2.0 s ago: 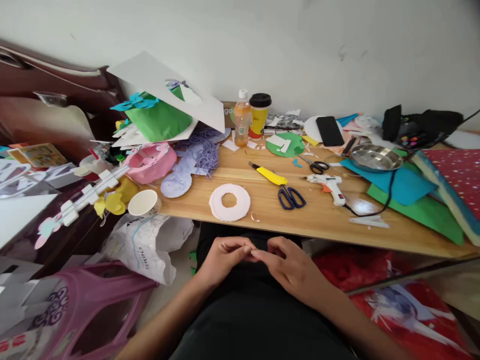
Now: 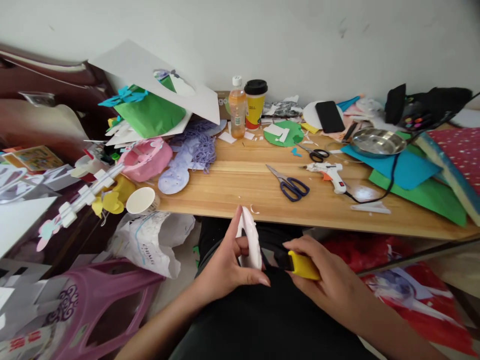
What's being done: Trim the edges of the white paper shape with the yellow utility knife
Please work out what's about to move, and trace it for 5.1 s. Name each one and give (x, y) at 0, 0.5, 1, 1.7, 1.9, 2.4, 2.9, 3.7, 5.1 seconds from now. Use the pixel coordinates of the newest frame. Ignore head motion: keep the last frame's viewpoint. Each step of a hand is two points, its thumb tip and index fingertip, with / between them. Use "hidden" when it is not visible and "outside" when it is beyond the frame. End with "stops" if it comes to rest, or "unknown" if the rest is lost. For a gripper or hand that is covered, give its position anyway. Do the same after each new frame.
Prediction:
yellow utility knife: (294, 263) (287, 262) (287, 264) (285, 259) (286, 255) (296, 250) (289, 256) (289, 256) (292, 253)
left hand: (274, 284)/(237, 207) (263, 267)/(243, 209) (266, 267)/(252, 216) (266, 263)/(253, 218) (262, 261)/(251, 219) (263, 270)/(251, 220) (267, 275)/(258, 222) (262, 261)/(250, 215) (269, 264)/(249, 211)
right hand: (292, 264)/(282, 244) (281, 267)/(284, 251) (280, 266)/(287, 253) (277, 263)/(286, 250) (279, 259)/(287, 247) (290, 251)/(298, 242) (281, 258)/(289, 245) (283, 258)/(289, 247) (285, 255)/(294, 244)

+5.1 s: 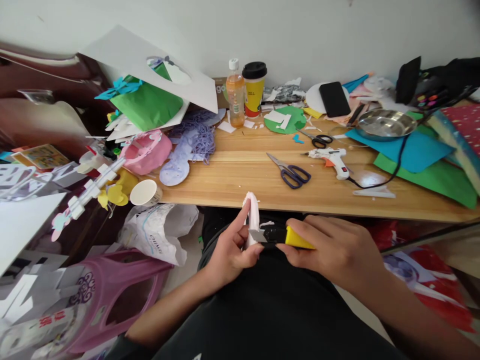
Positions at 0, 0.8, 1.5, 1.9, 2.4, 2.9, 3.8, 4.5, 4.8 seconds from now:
white paper ring: (251, 223) (252, 221) (254, 224) (254, 224) (253, 227) (251, 226) (252, 232) (253, 235) (254, 237)
yellow utility knife: (287, 236) (289, 232) (288, 230) (285, 231) (285, 229) (298, 225) (295, 232) (300, 233) (295, 237)
left hand: (266, 247)/(247, 198) (266, 245)/(249, 199) (262, 244)/(251, 201) (266, 248)/(252, 203) (264, 248)/(253, 204) (265, 253)/(248, 204) (266, 281)/(250, 212) (266, 295)/(251, 218) (268, 301)/(256, 222)
right hand: (281, 239)/(291, 228) (283, 234)/(292, 224) (285, 231)/(290, 222) (283, 233)/(288, 223) (281, 231)/(286, 222) (292, 227)/(297, 218) (290, 233)/(296, 222) (297, 235)/(304, 227) (290, 237)/(297, 225)

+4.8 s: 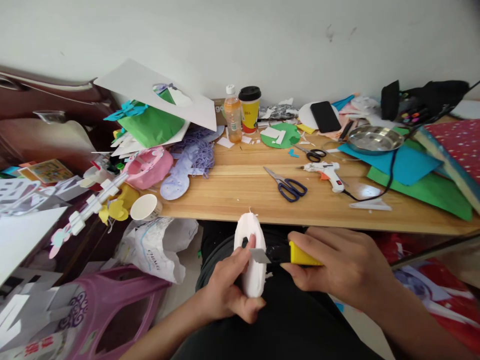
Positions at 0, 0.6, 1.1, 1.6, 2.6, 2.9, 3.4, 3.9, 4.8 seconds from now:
yellow utility knife: (291, 254) (295, 255) (295, 253) (294, 254) (309, 254) (295, 260) (298, 264) (290, 270) (296, 274)
left hand: (266, 323)/(253, 238) (265, 322)/(249, 236) (267, 324)/(250, 241) (268, 330)/(251, 250) outside/(258, 252) (277, 343)/(228, 224) (273, 287)/(229, 213) (277, 296)/(250, 220) (284, 304)/(257, 230)
right hand: (286, 255)/(292, 242) (292, 254)/(296, 244) (292, 254)/(298, 246) (291, 257)/(297, 246) (304, 257)/(304, 242) (292, 265)/(290, 244) (293, 266)/(290, 243) (287, 274)/(286, 252) (294, 274)/(294, 255)

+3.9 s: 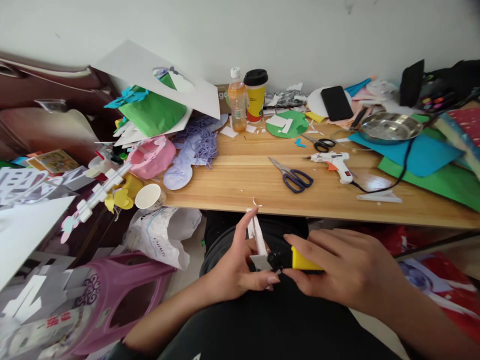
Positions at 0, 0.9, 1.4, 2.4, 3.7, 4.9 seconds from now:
white paper ring: (258, 243) (258, 248) (259, 246) (254, 243) stops
yellow utility knife: (293, 259) (300, 262) (299, 255) (294, 242) (287, 240) (292, 232)
left hand: (280, 283)/(253, 209) (287, 291)/(260, 219) (288, 291)/(262, 219) (272, 258)/(254, 209) (275, 258)/(260, 212) (274, 259)/(260, 218)
right hand: (291, 262)/(290, 241) (298, 263)/(298, 244) (296, 256)/(297, 238) (293, 244)/(291, 228) (284, 242)/(285, 227) (289, 232)/(288, 221)

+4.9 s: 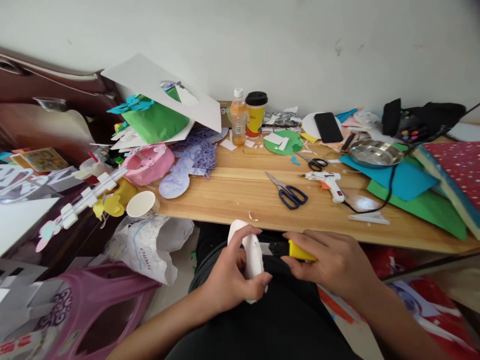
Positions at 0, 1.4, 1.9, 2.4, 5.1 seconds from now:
white paper ring: (247, 259) hidden hidden (245, 249) (248, 251)

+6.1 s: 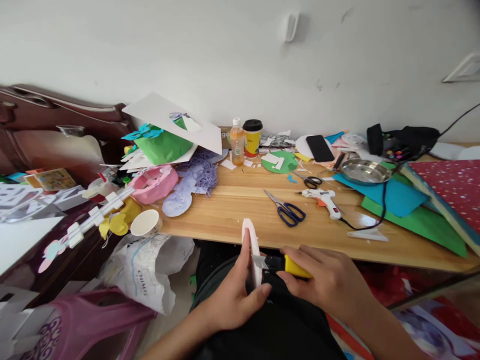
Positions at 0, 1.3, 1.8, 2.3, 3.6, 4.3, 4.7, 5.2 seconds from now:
left hand: (268, 288)/(245, 230) (257, 272)/(251, 231) unknown

